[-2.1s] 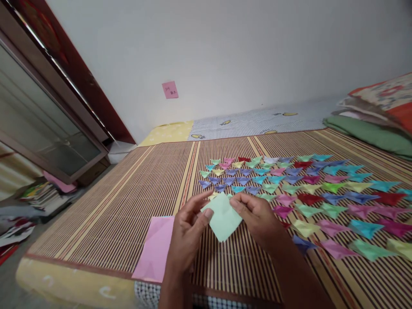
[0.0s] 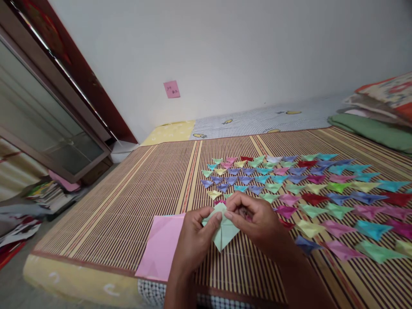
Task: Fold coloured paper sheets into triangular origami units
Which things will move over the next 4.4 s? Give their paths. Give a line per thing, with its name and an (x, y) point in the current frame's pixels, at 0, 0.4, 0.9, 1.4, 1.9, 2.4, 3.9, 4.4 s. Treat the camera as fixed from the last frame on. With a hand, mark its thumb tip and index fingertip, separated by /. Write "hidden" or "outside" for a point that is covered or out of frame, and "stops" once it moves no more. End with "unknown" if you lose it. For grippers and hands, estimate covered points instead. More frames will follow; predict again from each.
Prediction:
left hand: (223, 211)/(224, 229) (229, 219)/(226, 227) (230, 222)/(226, 228) (230, 221)/(227, 231) (232, 220)/(225, 223) (226, 216)/(223, 209) (232, 223)/(225, 205) (230, 219)/(224, 203)

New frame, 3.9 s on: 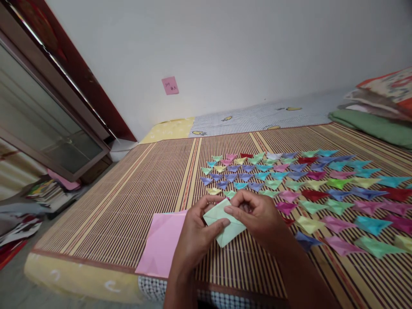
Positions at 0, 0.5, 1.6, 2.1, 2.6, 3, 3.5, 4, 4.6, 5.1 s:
light green origami paper: (225, 222) (225, 223) (232, 223) (227, 226) (224, 222) (224, 218) (222, 219) (222, 214) (226, 218) (225, 218)
left hand: (232, 220)/(224, 202) (230, 216)/(223, 200) (223, 212)/(225, 221) (231, 220)/(224, 227) (223, 213)/(216, 219) (221, 210)/(215, 216) (220, 209)/(212, 215) (220, 207)/(212, 214) (221, 205)/(213, 205) (217, 204)/(213, 208)
right hand: (226, 207)/(234, 214) (226, 209)/(234, 216) (229, 204)/(234, 211) (223, 210)/(229, 216) (221, 216)/(223, 219) (221, 213)/(223, 219) (226, 209)/(229, 220) (227, 210)/(229, 213) (224, 214)/(222, 215) (222, 214)/(221, 216)

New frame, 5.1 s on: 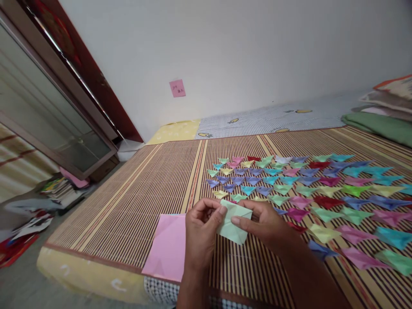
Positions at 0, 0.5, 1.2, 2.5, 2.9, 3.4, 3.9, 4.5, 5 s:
light green origami paper: (234, 221) (232, 223) (233, 226) (234, 229) (232, 226) (232, 229) (237, 216) (238, 212) (239, 214)
left hand: (225, 207)/(221, 211) (224, 205)/(220, 210) (231, 208)/(220, 209) (230, 206)/(226, 209) (228, 206)/(217, 202) (230, 209)/(220, 204) (237, 214)/(232, 219) (229, 207)/(230, 212) (227, 207)/(232, 212)
right hand: (230, 217)/(230, 219) (233, 212)/(234, 209) (233, 208)/(236, 213) (233, 212)/(235, 208) (228, 219)/(233, 228) (228, 220)/(234, 228) (235, 208)/(238, 215) (237, 204)/(241, 213) (238, 205)/(238, 211)

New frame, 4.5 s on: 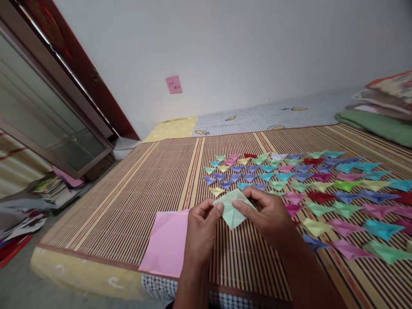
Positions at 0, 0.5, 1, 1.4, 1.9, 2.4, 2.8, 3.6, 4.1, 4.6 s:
light green origami paper: (234, 209) (235, 210) (236, 209) (232, 224) (230, 224) (230, 217) (231, 215) (232, 218) (231, 220) (232, 221)
left hand: (225, 203)/(226, 209) (223, 203)/(229, 209) (225, 205)/(229, 209) (231, 209)/(224, 214) (226, 208)/(223, 212) (226, 204)/(220, 209) (224, 203)/(216, 206) (225, 205)/(224, 207) (225, 204)/(222, 206) (227, 205)/(226, 208)
right hand: (233, 201)/(237, 209) (234, 201)/(235, 207) (234, 203)/(236, 210) (226, 219)/(231, 226) (230, 215)/(234, 228) (233, 204)/(229, 205) (232, 203)/(231, 202) (232, 206)/(227, 203) (236, 204)/(232, 207) (234, 206)/(237, 213)

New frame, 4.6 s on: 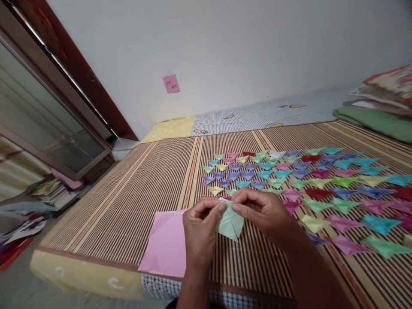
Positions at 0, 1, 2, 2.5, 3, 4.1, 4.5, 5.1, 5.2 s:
light green origami paper: (230, 220) (229, 219) (222, 217) (223, 222) (228, 209) (229, 210) (231, 221) (215, 187) (221, 187)
left hand: (225, 203)/(224, 206) (226, 202)/(213, 195) (215, 200)/(203, 192) (220, 203)/(208, 192) (229, 209)/(221, 206) (223, 207)/(222, 212) (227, 215)/(218, 219) (210, 197)/(205, 200) (216, 199)/(211, 200)
right hand: (232, 204)/(235, 211) (231, 205)/(238, 213) (233, 208)/(238, 218) (223, 214)/(231, 227) (226, 203)/(230, 210) (226, 206)/(230, 216) (225, 217)/(234, 223) (216, 202)/(212, 192) (220, 195)/(216, 192)

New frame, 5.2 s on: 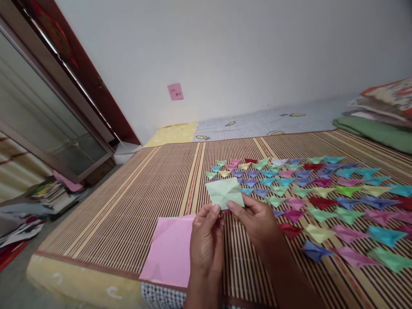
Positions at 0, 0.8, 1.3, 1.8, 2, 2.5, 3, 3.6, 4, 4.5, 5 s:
light green origami paper: (225, 193) (222, 201) (221, 211) (223, 216) (227, 214) (228, 214) (230, 216) (230, 217) (227, 221) (226, 226) (231, 232)
left hand: (221, 206)/(215, 207) (228, 209)/(220, 205) (222, 212)/(219, 210) (227, 216)/(226, 217) (228, 216)/(230, 221) (226, 213)/(227, 217) (229, 216)/(229, 221) (225, 212)/(228, 224) (209, 208)/(224, 224) (214, 217)/(217, 230) (219, 222)/(226, 247)
right hand: (225, 202)/(220, 199) (225, 208)/(225, 213) (230, 211)/(223, 210) (231, 216)/(228, 220) (233, 212)/(237, 221) (234, 210)/(240, 213) (236, 208)/(240, 214) (235, 206)/(238, 204) (231, 213)/(235, 220) (228, 214)/(233, 223) (230, 221)/(235, 227)

